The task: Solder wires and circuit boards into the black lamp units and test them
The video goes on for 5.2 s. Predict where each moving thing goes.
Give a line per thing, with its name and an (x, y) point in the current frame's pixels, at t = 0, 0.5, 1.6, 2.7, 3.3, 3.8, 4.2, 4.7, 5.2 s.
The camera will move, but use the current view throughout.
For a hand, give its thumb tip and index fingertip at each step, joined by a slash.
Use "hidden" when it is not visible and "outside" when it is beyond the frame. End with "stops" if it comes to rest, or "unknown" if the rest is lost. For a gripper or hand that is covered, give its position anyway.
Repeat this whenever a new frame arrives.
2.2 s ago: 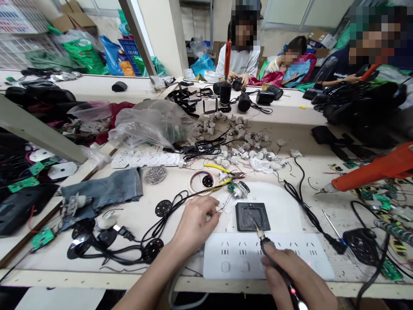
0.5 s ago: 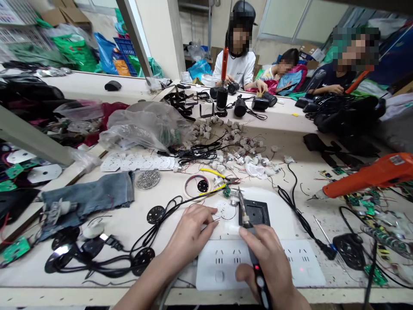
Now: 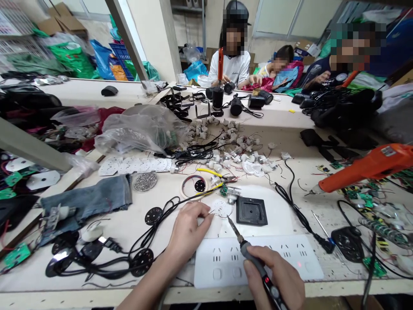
soldering iron: (253, 260) (243, 261) (235, 254) (235, 257) stops
right hand: (251, 261)/(250, 252) (236, 256)/(234, 252) (228, 247)/(226, 243) (228, 249)/(226, 247) (232, 253)/(228, 249) (232, 253)/(229, 251) (234, 256)/(232, 252) (234, 257)/(230, 251) (233, 253)/(230, 248)

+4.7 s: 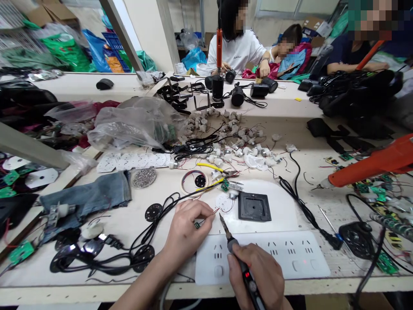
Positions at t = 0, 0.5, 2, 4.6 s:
soldering iron: (240, 261) (240, 258) (233, 252) hidden
looped black cable with round disc: (156, 220) (156, 220) (156, 220) (91, 221)
left hand: (210, 214)/(211, 221) (214, 211)/(212, 220) (211, 212)/(209, 220) (121, 200)/(132, 200)
right hand: (235, 256)/(232, 251) (234, 252)/(231, 248) (227, 242)/(223, 240) unknown

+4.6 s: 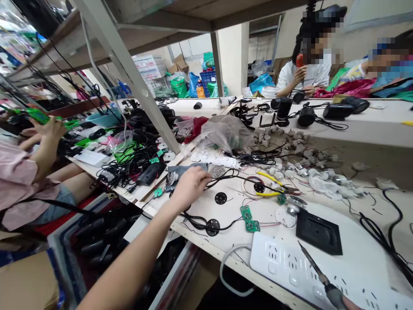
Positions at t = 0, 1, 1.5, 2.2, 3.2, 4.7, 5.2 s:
soldering iron: hidden hidden hidden (359, 307) (284, 245) (282, 240) (275, 234)
green circuit board with red wires: (252, 226) (252, 226) (252, 226) (254, 225) (258, 225) (266, 222) (262, 222)
looped black cable with round disc: (218, 179) (220, 194) stops
bundled black power cable: (253, 158) (260, 155) (202, 182) (204, 201) stops
left hand: (211, 179)/(214, 181) (264, 147)/(262, 145) (195, 172)/(201, 176) (262, 214)/(261, 216) (262, 240)/(261, 230) (260, 219)/(260, 226) (259, 223)/(256, 228)

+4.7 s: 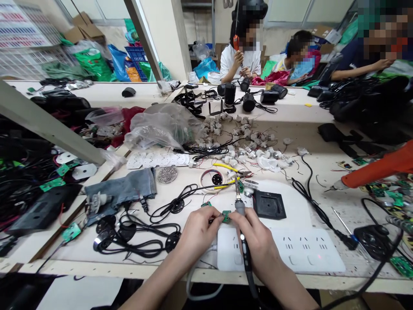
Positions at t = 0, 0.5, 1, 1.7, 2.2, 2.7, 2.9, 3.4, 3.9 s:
soldering iron: (243, 231) (236, 226) (235, 225) (234, 229) (233, 237) (231, 239) (241, 234) (235, 240) (234, 239)
green circuit board with red wires: (226, 216) (223, 218) (223, 222) (223, 223) (223, 225) (223, 226) (223, 227) (222, 220) (220, 221)
left hand: (221, 216)/(222, 223) (220, 221)/(218, 228) (227, 227)/(217, 230) (221, 224)/(215, 232) (225, 230)/(217, 237) (224, 231)/(217, 238) (222, 234)/(215, 243) (218, 230)/(216, 240) (220, 233)/(217, 241)
right hand: (238, 226)/(226, 215) (233, 221)/(220, 212) (232, 223)/(220, 215) (230, 225)/(219, 217) (225, 232)/(217, 229) (226, 235)/(217, 234) (233, 233)/(224, 230) (229, 235)/(219, 233) (229, 233)/(216, 227)

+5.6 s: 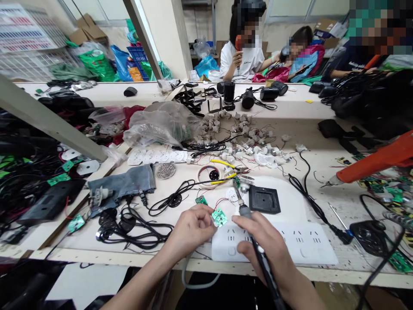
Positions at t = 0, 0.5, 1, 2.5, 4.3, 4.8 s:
soldering iron: (253, 237) (262, 262) (254, 262) (252, 266) (254, 252) (223, 233)
right hand: (238, 242)/(233, 219) (260, 272)/(251, 251) (253, 267)/(243, 253) (251, 268)/(239, 257) (252, 253)/(240, 241) (222, 234)/(206, 223)

